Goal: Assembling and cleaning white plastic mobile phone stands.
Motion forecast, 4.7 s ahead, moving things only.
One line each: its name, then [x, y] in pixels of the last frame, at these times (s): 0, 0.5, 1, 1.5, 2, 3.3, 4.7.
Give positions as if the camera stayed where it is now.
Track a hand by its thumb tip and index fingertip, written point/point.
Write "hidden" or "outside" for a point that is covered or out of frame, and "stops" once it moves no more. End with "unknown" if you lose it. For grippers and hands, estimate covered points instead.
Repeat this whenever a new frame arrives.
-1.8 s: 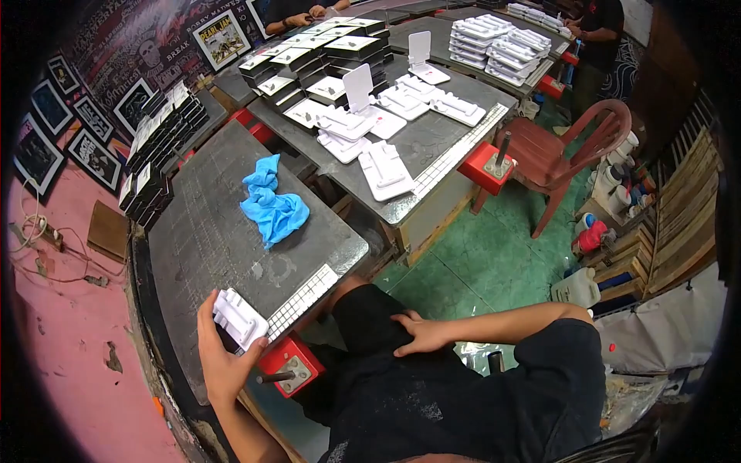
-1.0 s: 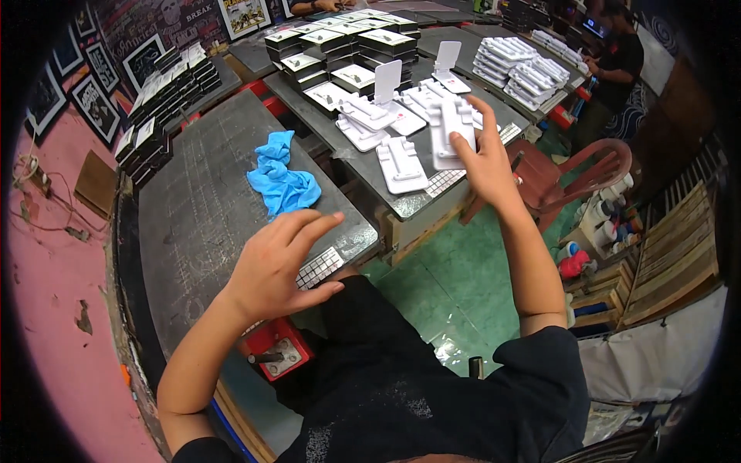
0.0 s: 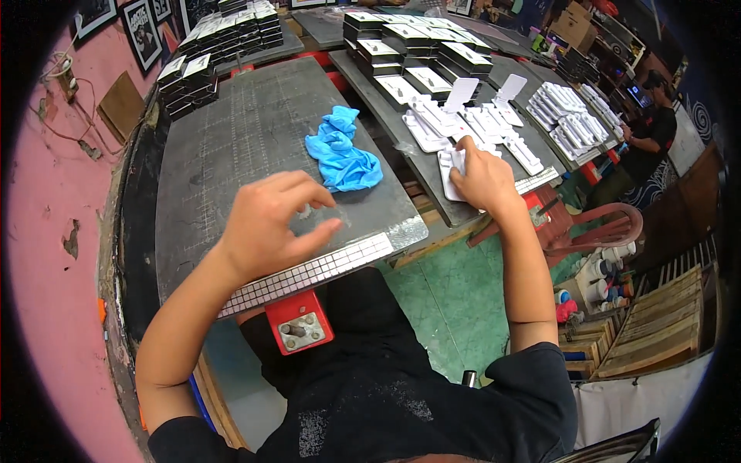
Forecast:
white folding phone stand: [455, 176] [296, 173] [259, 167] [246, 165] [252, 161] [262, 222] [262, 231]
blue cloth: [342, 156] [342, 156] [342, 156] [342, 156] [342, 156] [342, 156] [305, 209]
left hand: [328, 225]/[322, 209] [271, 173]/[286, 146] [245, 165]/[261, 149] [227, 154]/[252, 147] [211, 158]/[265, 159] [258, 265]/[272, 208] [266, 261]/[281, 200]
right hand: [457, 170]/[464, 150] [308, 174]/[316, 147] [265, 167]/[272, 147] [259, 182]/[259, 144] [277, 138]/[271, 120] [255, 196]/[249, 186] [295, 223]/[290, 216]

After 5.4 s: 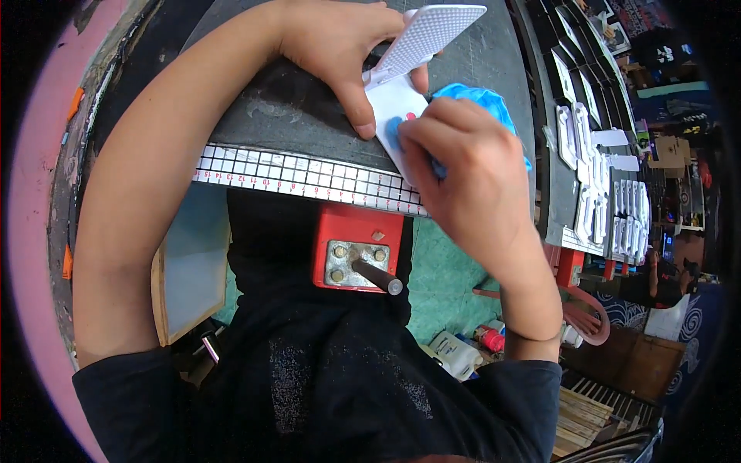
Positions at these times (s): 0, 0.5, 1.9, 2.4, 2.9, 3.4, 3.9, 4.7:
white folding phone stand: [399, 95] [397, 93] [361, 76] [380, 95] [388, 106] [393, 105] [398, 105] [398, 103]
blue cloth: [467, 113] [461, 114] [436, 69] [498, 95] stops
left hand: [359, 138]/[419, 83] [365, 137]/[426, 80] [320, 120]/[387, 81] [341, 126]/[399, 81] [341, 151]/[408, 99] [352, 136]/[408, 82] [365, 140]/[423, 86] [360, 149]/[431, 85]
right hand: [411, 139]/[410, 131] [414, 136]/[412, 127] [442, 50]/[452, 44] [487, 93]/[506, 72] [413, 168]/[433, 102] [415, 165]/[435, 94] [440, 116]/[439, 106] [430, 120]/[434, 112]

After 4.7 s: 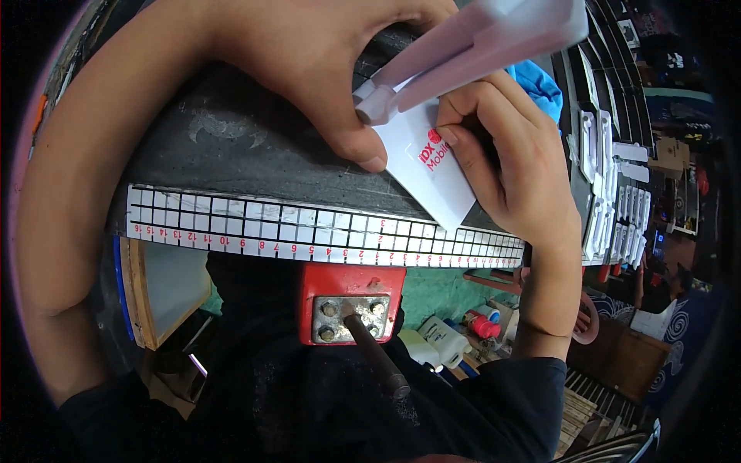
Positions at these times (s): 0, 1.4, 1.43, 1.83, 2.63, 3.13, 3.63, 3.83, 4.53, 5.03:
left hand: [355, 184]/[462, 91] [352, 183]/[471, 91] [353, 176]/[466, 87] [350, 184]/[463, 89] [346, 192]/[455, 98] [356, 186]/[471, 85] [356, 176]/[461, 77] [356, 178]/[472, 81] [357, 180]/[474, 72] [356, 182]/[468, 78]
right hand: [449, 129]/[456, 121] [455, 134]/[459, 127] [455, 134]/[459, 127] [458, 136]/[462, 129] [452, 137]/[447, 114] [454, 146]/[447, 130] [453, 147]/[450, 128] [456, 150]/[453, 135] [466, 161]/[458, 145] [461, 166]/[458, 147]

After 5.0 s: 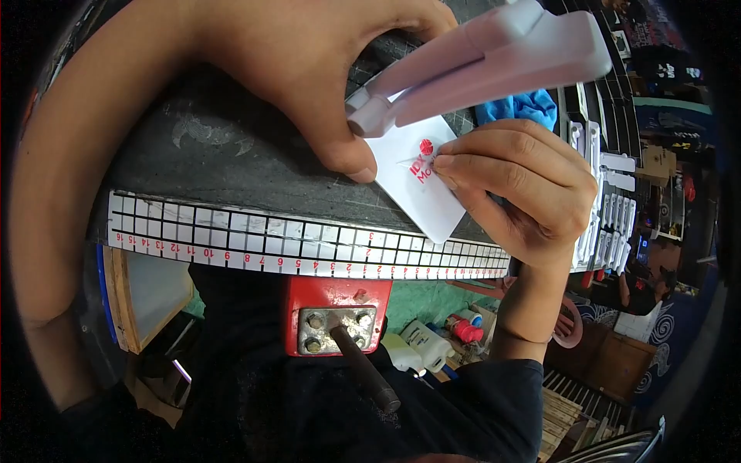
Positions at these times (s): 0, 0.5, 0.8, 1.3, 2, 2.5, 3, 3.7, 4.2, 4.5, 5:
small clear plastic film: [421, 164] [423, 166] [423, 168] [425, 171] [425, 174] [427, 175] [428, 178] [429, 182] [429, 185] stops
right hand: [451, 177]/[449, 158] [453, 181]/[452, 160] [452, 184]/[451, 162] [453, 186]/[453, 165] [455, 190]/[454, 170] [456, 190]/[457, 172] [456, 193]/[458, 175] [459, 193]/[460, 178] [460, 195]/[461, 184] stops

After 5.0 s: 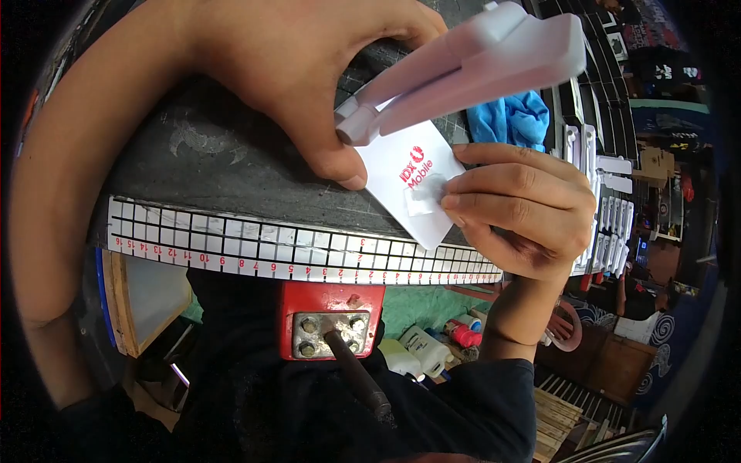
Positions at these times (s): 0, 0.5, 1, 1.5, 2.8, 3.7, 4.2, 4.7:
white folding phone stand: [397, 133] [398, 130] [396, 127] [398, 132] [379, 112] [383, 107] [392, 115] [398, 131]
blue cloth: [508, 120] [508, 120] [508, 120] [508, 120] [435, 158] [421, 161] [443, 159] [501, 147]
small clear plastic film: [425, 197] [428, 203] [513, 170] [549, 156] hidden hidden hidden hidden
left hand: [340, 202]/[465, 88] [325, 200]/[458, 88] [315, 163]/[393, 94] [309, 169]/[387, 90] [312, 147]/[400, 82] [331, 152]/[437, 67] [348, 167]/[439, 91] [346, 166]/[429, 79]
right hand: [455, 206]/[456, 195] [462, 211]/[459, 199] [625, 226]/[624, 189] [557, 158]/[561, 161] [446, 162]/[441, 135] [424, 156]/[417, 131] [436, 141]/[449, 96] [451, 136]/[490, 104]

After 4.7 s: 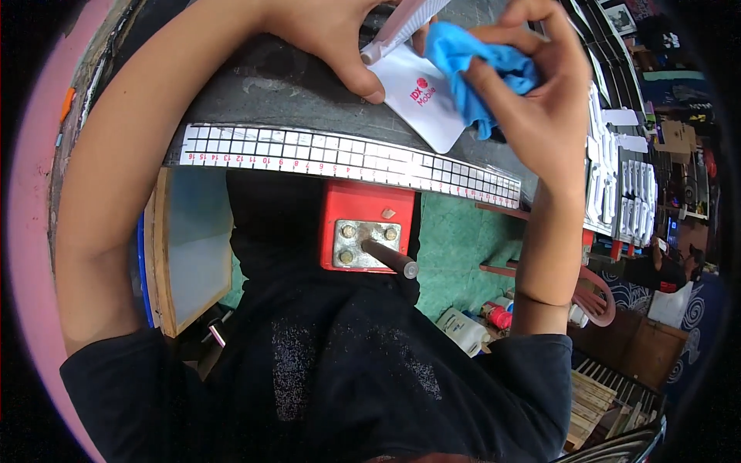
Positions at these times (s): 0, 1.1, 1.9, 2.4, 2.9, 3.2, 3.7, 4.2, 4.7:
white folding phone stand: [406, 72] [403, 68] [430, 85] [417, 87] [381, 76] stops
blue cloth: [480, 72] [512, 51] [567, 90] stops
black and white product box: [580, 58] [580, 58] [580, 58] [580, 58] [563, 51] [564, 42] outside outside outside
left hand: [373, 103]/[428, 41] [355, 96]/[413, 44] [328, 101]/[410, 38] [336, 105]/[404, 56] [301, 84]/[379, 45] [358, 28]/outside outside outside outside
right hand: [448, 75]/[468, 46] [485, 44]/[486, 28] [443, 109]/[443, 61] [431, 159]/[429, 116] [552, 43]/[550, 40] [551, 36]/[549, 31] outside outside outside

